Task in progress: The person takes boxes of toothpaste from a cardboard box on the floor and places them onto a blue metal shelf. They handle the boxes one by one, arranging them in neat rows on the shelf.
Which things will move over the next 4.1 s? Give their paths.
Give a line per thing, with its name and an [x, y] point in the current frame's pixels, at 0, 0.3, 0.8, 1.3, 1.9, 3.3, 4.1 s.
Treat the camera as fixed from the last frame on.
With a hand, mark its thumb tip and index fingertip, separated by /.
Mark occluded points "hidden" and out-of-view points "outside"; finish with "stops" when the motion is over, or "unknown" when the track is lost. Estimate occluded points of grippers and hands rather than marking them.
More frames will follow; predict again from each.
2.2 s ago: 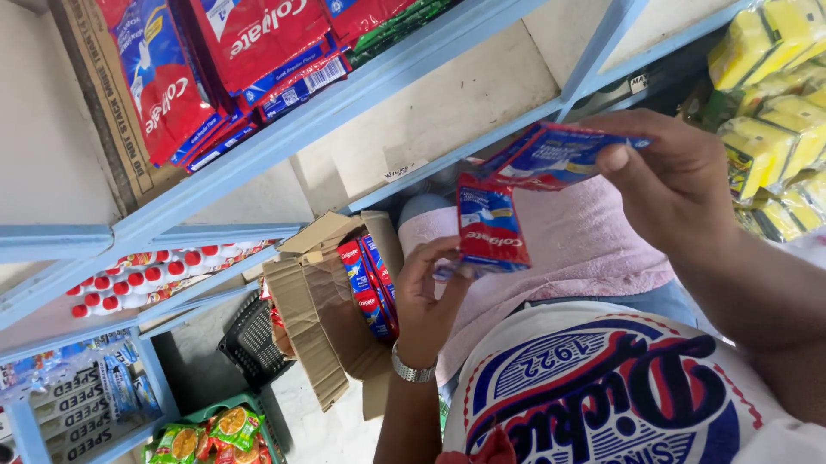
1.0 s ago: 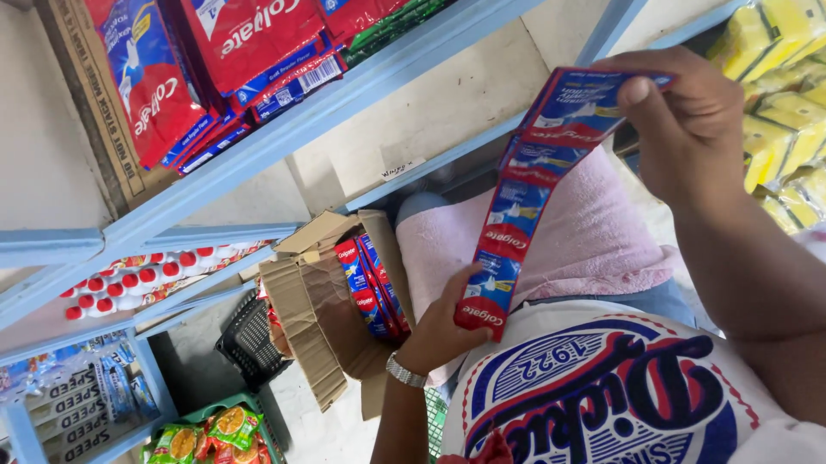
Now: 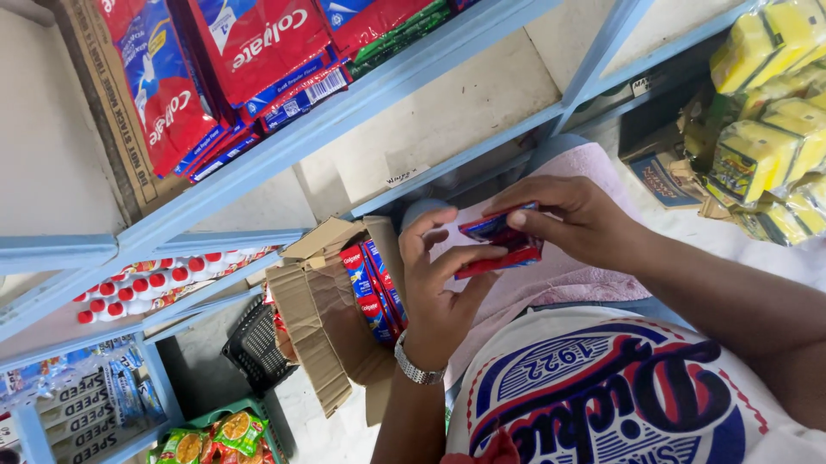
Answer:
red and blue Colgate toothpaste sachet strip: [499, 241] [486, 235] [485, 239] [473, 221] [407, 264] [89, 66] [184, 59]
left hand: [499, 272]/[497, 252] [487, 255]/[480, 240] [489, 250]/[466, 212] [424, 245]/[457, 232] [362, 262]/[365, 239] [0, 49]/outside [126, 33]/[88, 1]
right hand: [514, 223]/[494, 212] [513, 220]/[490, 210] [511, 237]/[478, 203] [508, 260]/[487, 244] [503, 313]/[484, 310] [204, 280]/[170, 175] [299, 287]/[237, 212]

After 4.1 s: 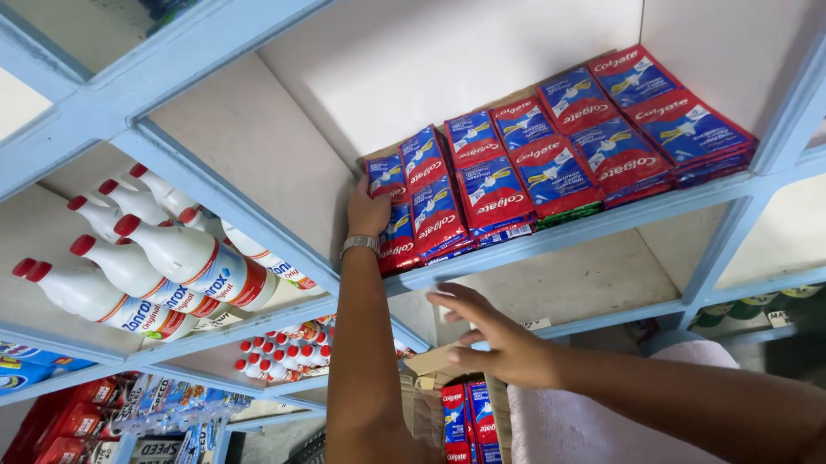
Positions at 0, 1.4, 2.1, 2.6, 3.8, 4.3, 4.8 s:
red and blue Colgate toothpaste sachet strip: [391, 213] [421, 243] stops
red and blue Colgate toothpaste sachet strip: [454, 432] [454, 432] [455, 428] [463, 421] [585, 386] [607, 344] [623, 352]
left hand: [384, 194]/[372, 177] [477, 441]/[444, 428] outside/[443, 455] [493, 462]/[446, 455] [561, 404]/[541, 382] [565, 379]/[552, 358] [596, 393]/[599, 379]
right hand: [451, 361]/[432, 297] [611, 406]/[597, 403] [612, 406]/[597, 403] [614, 405]/[598, 401] [620, 399]/[600, 403] [677, 366]/[663, 357] [663, 417]/[645, 396]

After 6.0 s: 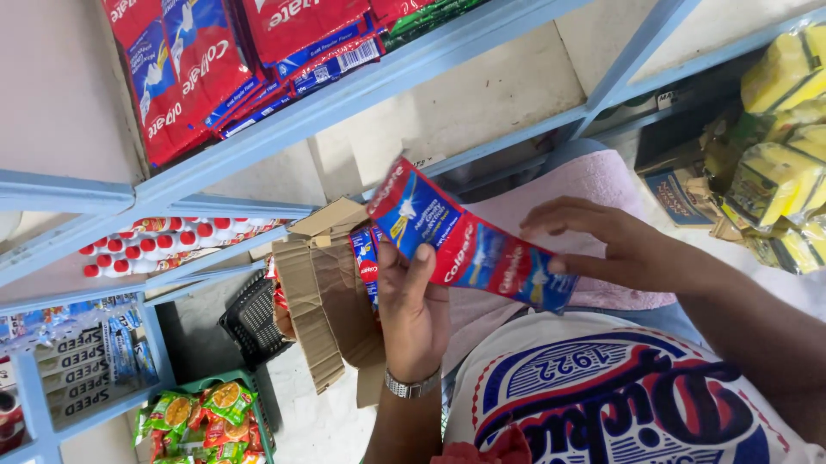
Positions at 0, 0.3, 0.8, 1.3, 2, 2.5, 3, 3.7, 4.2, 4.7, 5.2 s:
red and blue Colgate toothpaste sachet strip: [458, 245] [485, 234] [518, 231] [542, 252] [554, 217] [596, 154] [605, 160] [573, 193] [568, 249] [566, 219] [485, 218]
left hand: [422, 250]/[399, 210] [478, 259]/[451, 213] [530, 270]/[463, 204] [526, 263]/[509, 225] [542, 282]/[501, 209] [519, 265]/[514, 241] [511, 264]/[508, 245] [490, 249]/[498, 217] [504, 264]/[516, 225] [550, 282]/[518, 210] [484, 260]/[428, 190]
right hand: [558, 279]/[528, 247] [541, 260]/[516, 209] [562, 244]/[545, 185] [561, 238]/[541, 206] [579, 221]/[568, 202] [690, 95]/[693, 85] [697, 109]/[692, 97] [658, 162]/[654, 149] [657, 294]/[616, 278] [572, 200]/[602, 106] [537, 262]/[513, 171]

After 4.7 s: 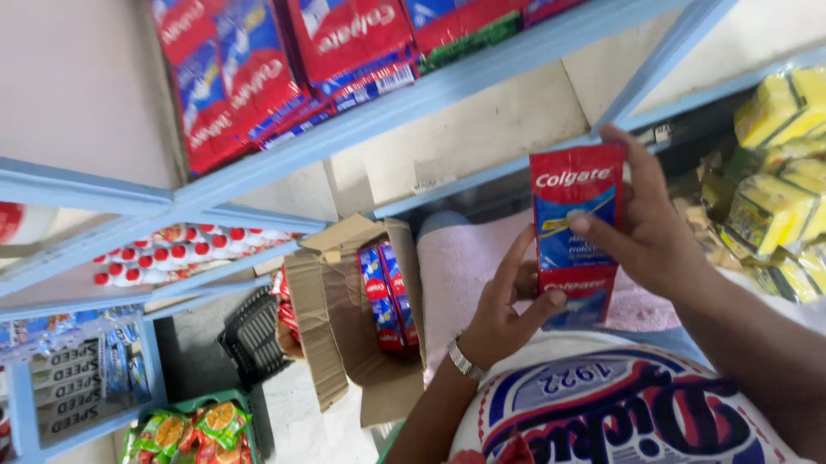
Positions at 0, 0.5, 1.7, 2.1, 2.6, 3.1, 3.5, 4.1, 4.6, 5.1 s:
red and blue Colgate toothpaste sachet strip: [576, 238] [498, 235] [106, 36] [218, 44] [216, 34] [209, 28] [272, 82] stops
left hand: [559, 299]/[528, 228] [497, 274]/[444, 207] [151, 72]/outside [198, 26]/outside [239, 21]/outside [232, 26]/outside [266, 140]/[248, 102] [393, 318]/[369, 309] [414, 321]/[382, 320] [390, 313]/[376, 321]
right hand: [581, 220]/[609, 134] [546, 279]/[524, 191] [298, 158]/[230, 121] [288, 156]/[235, 110] [291, 157]/[244, 109] [342, 234]/[287, 206] [476, 271]/[456, 259] [526, 265]/[511, 253] [518, 261]/[508, 252] [524, 254]/[512, 246]

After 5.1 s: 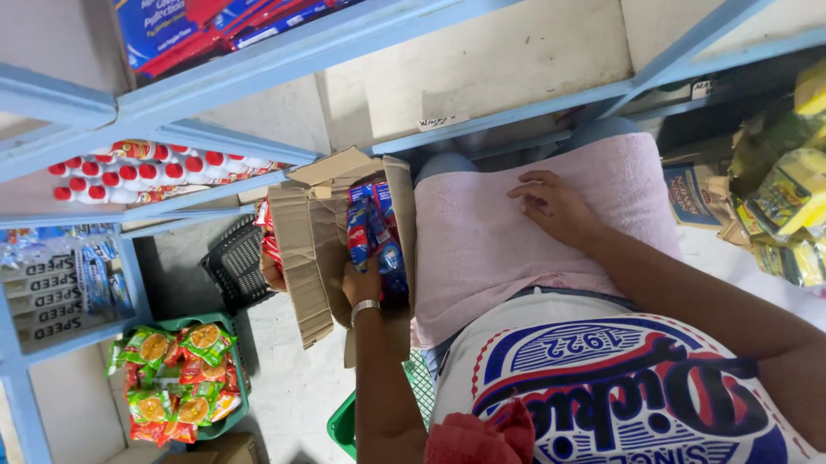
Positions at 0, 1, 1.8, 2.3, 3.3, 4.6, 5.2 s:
red and blue Colgate toothpaste sachet strip: [366, 232] [489, 235] [511, 184] [557, 195] [529, 217] [645, 169] [635, 168]
left hand: [375, 257]/[359, 263] [549, 276]/[553, 261] [515, 222]/[502, 179] [541, 220]/[521, 203] [489, 194]/[495, 182] [542, 235]/[548, 223] [557, 241]/[551, 220]
right hand: [525, 208]/[513, 197] [513, 220]/[497, 227] [559, 213]/[547, 191] [580, 216]/[570, 187] [617, 308]/[591, 307] [769, 135]/[789, 129] [752, 131]/[776, 118]

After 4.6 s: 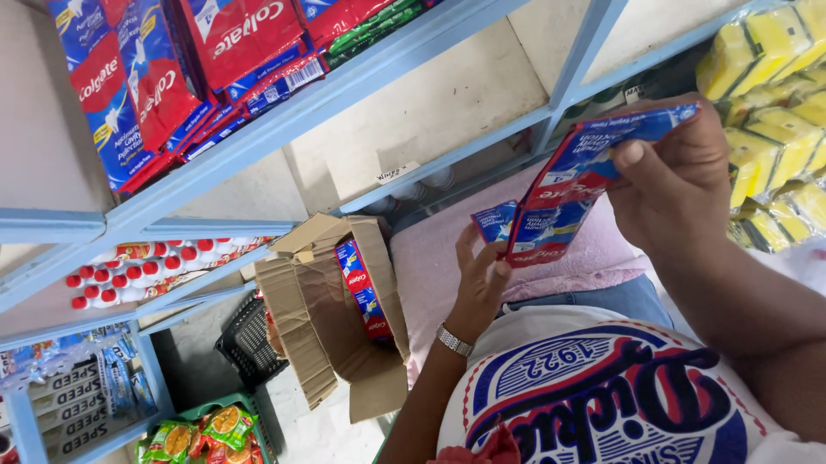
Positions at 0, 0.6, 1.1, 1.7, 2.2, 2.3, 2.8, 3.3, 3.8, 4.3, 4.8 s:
red and blue Colgate toothpaste sachet strip: [561, 193] [553, 194] [531, 227] [523, 254] [523, 256] [513, 262] [461, 280] [426, 265] [385, 198] outside outside
left hand: [503, 265]/[511, 251] [519, 268]/[511, 248] [495, 251]/[506, 236] [451, 238]/[473, 221] [466, 238]/[517, 230] [458, 237]/[516, 228] [412, 242]/[434, 232] [366, 268]/[373, 243] [340, 225]/[286, 177] outside outside
right hand: [627, 156]/[638, 149] [615, 154]/[628, 141] [593, 191]/[573, 175] [579, 271]/[554, 256] [545, 251]/[526, 236] [541, 267]/[522, 253] [523, 321]/[495, 316] [513, 309]/[467, 269] [507, 279]/[476, 231] [462, 95]/outside [404, 23]/outside

